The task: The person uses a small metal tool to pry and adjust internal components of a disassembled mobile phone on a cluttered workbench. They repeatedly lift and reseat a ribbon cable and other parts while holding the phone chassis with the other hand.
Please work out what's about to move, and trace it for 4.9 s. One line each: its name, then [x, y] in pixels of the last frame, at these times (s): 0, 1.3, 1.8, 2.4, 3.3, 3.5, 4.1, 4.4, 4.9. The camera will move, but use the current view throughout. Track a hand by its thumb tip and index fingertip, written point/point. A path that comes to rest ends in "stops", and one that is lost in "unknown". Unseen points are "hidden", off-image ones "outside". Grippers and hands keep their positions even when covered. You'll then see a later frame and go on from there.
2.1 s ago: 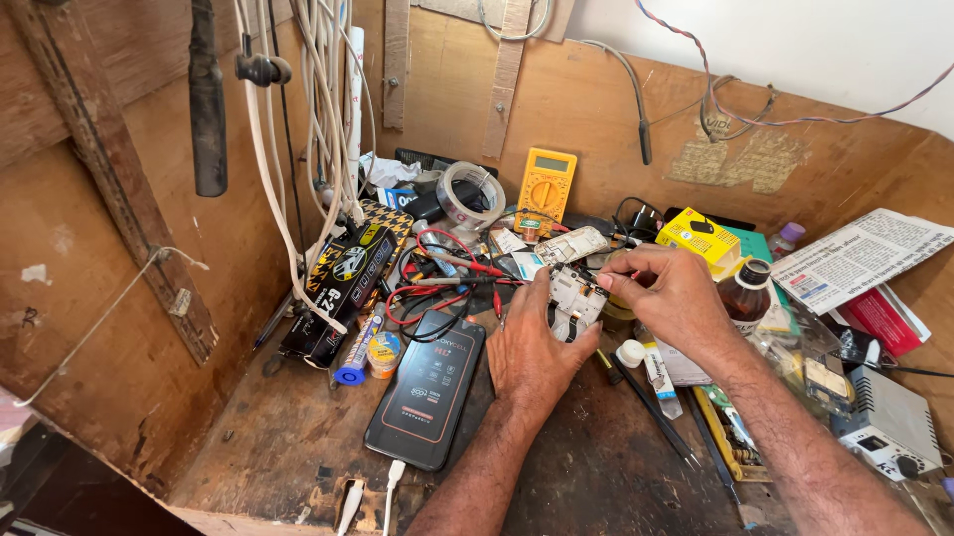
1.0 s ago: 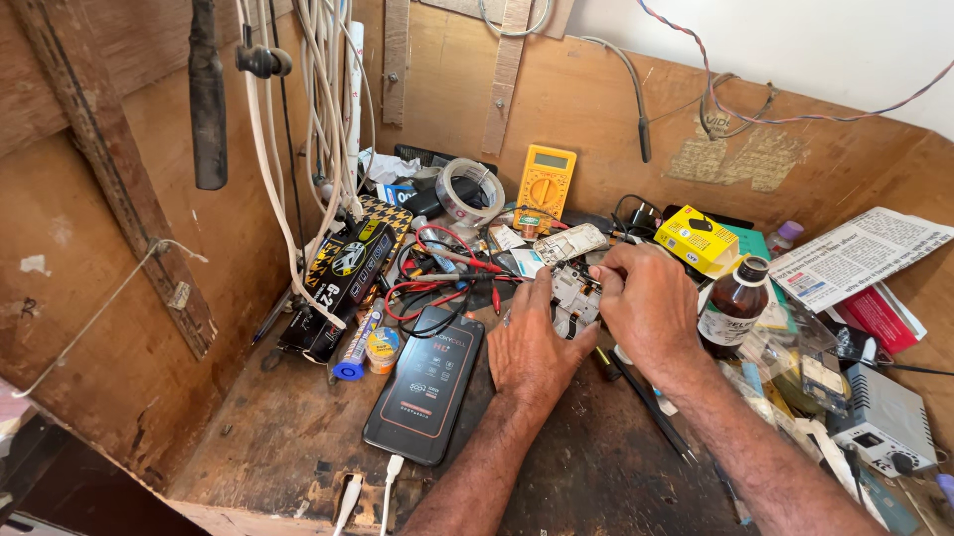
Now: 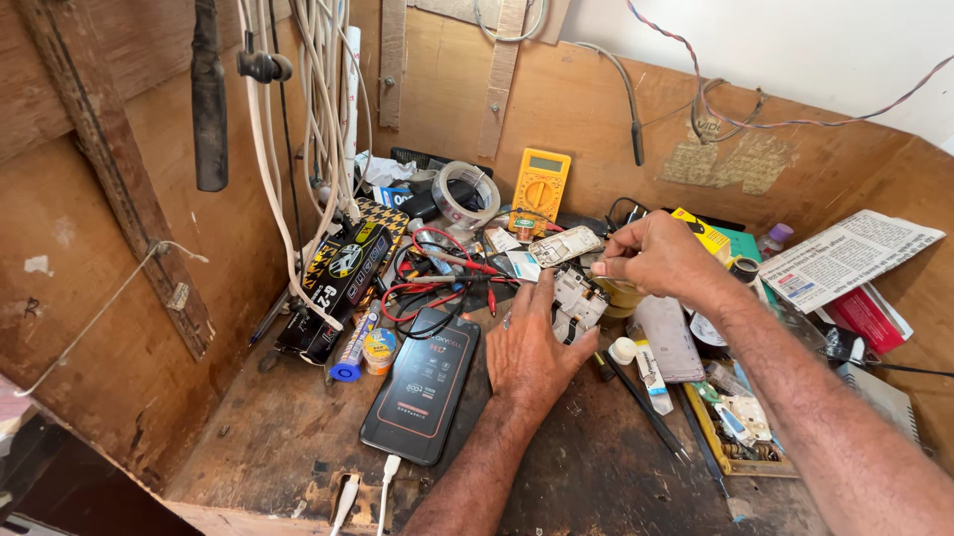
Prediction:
right hand: [598, 271]/[609, 273] [609, 286]/[609, 285] [612, 284]/[614, 270] [605, 278]/[610, 276] stops

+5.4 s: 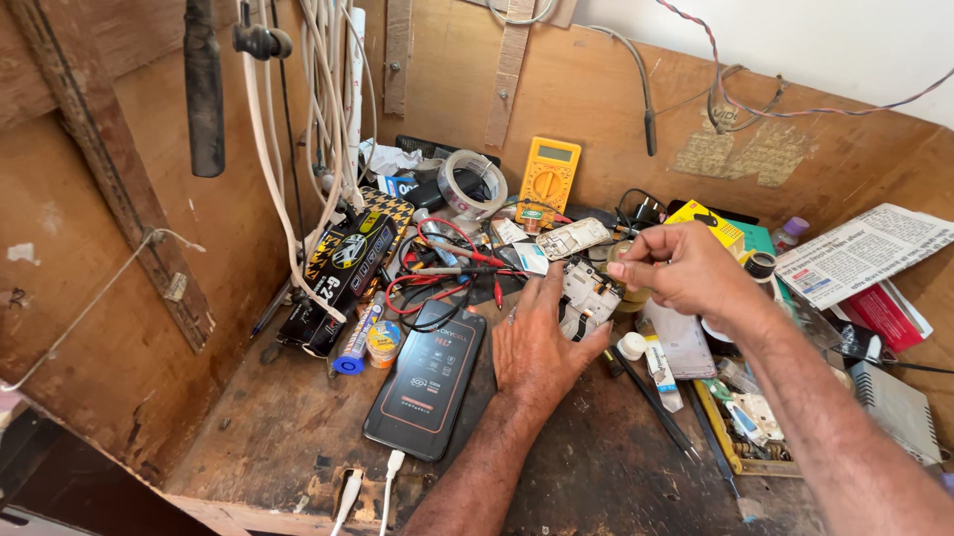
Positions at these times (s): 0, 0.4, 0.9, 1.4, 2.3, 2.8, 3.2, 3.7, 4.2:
disassembled mobile phone: [586, 301] [596, 303] [597, 301] [596, 296] [540, 238] [533, 245] [534, 244] [537, 249] [535, 252]
small metal tweezers: [610, 272] [641, 282] [645, 283] [664, 275] [641, 292] [599, 280] [589, 280] [586, 288] [584, 289]
left hand: [607, 335]/[553, 261] [615, 335]/[568, 261] [623, 331]/[571, 253] [625, 330]/[580, 241] [549, 204]/[567, 216] [482, 221]/[561, 215] [483, 223]/[563, 215] [487, 224]/[564, 219] [481, 230]/[556, 226]
right hand: [611, 273]/[622, 278] [631, 270]/[640, 280] [636, 262]/[629, 269] [636, 289]/[629, 286] [598, 278]/[598, 290] [611, 286]/[592, 272] [596, 290]/[592, 277] [590, 295]/[596, 293] [589, 299]/[595, 297]

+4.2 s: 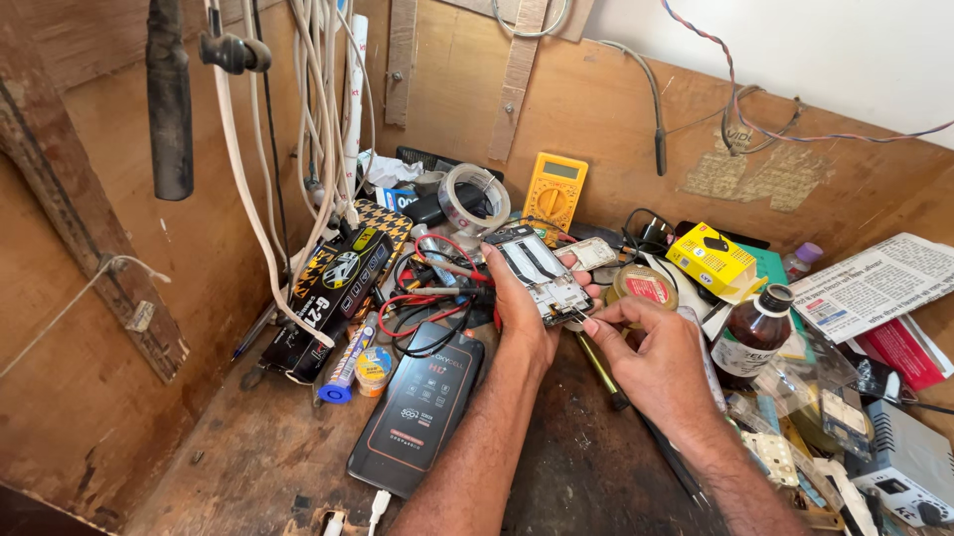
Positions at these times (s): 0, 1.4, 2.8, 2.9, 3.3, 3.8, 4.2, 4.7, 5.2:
disassembled mobile phone: [537, 275] [570, 277] [586, 317] [585, 319] [584, 321] [585, 323] [588, 318] [627, 296] [631, 303]
small metal tweezers: [587, 319] [644, 300] [631, 265] [627, 266] [617, 267] [617, 269] [620, 269] [659, 284] [667, 290]
left hand: [481, 250]/[559, 248] [528, 236]/[599, 260] [566, 248]/[620, 299] [567, 250]/[618, 300] [569, 252]/[621, 307] [568, 251]/[619, 306] [572, 251]/[618, 303] [663, 322]/[631, 263] [669, 335]/[638, 272]
right hand: [592, 330]/[599, 327] [617, 304]/[624, 275] [643, 275]/[628, 266] [629, 273]/[624, 255] [623, 277]/[620, 262] [623, 280]/[619, 261] [623, 277]/[623, 262] [667, 296]/[661, 297] [671, 307]/[666, 296]

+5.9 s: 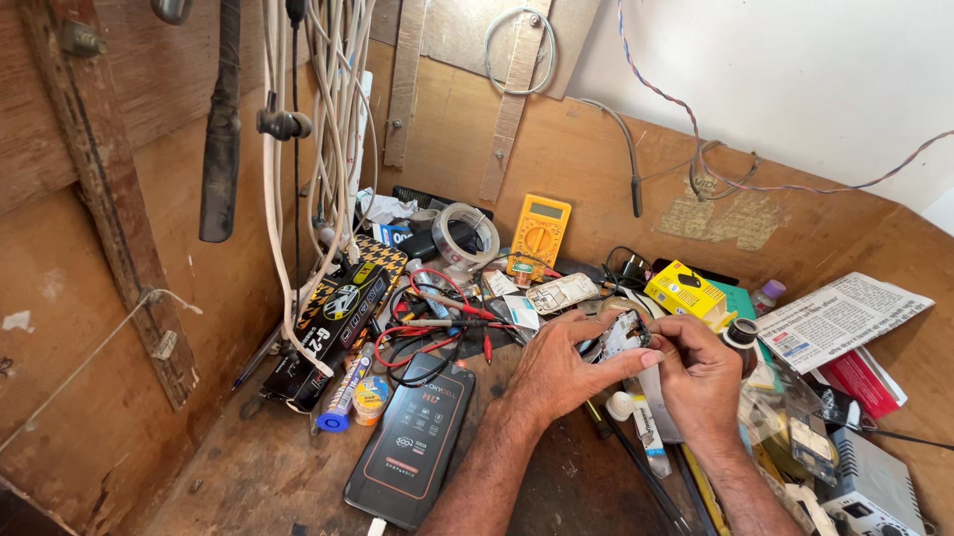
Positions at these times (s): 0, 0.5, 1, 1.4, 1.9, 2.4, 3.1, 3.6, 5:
disassembled mobile phone: [616, 338] [612, 338] [606, 332] stops
small metal tweezers: [645, 326] [643, 329] [635, 324] [627, 323] [633, 329] [633, 331] [627, 327] stops
left hand: [649, 368]/[611, 316] [641, 363]/[606, 315] [642, 380]/[596, 295] [631, 352]/[597, 302] [644, 370]/[610, 314] [644, 364]/[612, 323] [642, 370]/[589, 305] [626, 364]/[602, 315] [632, 361]/[604, 313]
right hand: [655, 337]/[652, 333] [657, 336]/[652, 325] [645, 331]/[642, 320] [639, 338]/[632, 318] [645, 352]/[639, 328] [647, 349]/[637, 325] [640, 335]/[633, 323] stops

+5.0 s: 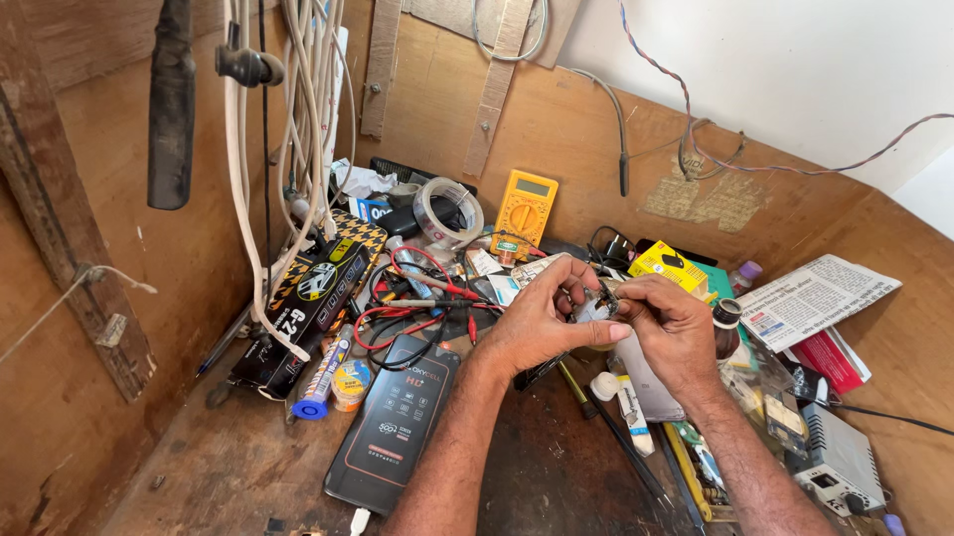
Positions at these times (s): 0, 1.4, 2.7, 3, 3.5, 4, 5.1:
left hand: [620, 340]/[592, 291] [619, 336]/[596, 289] [620, 334]/[597, 289] [617, 334]/[596, 290] [618, 332]/[596, 291] [616, 334]/[595, 291] [608, 356]/[582, 263]

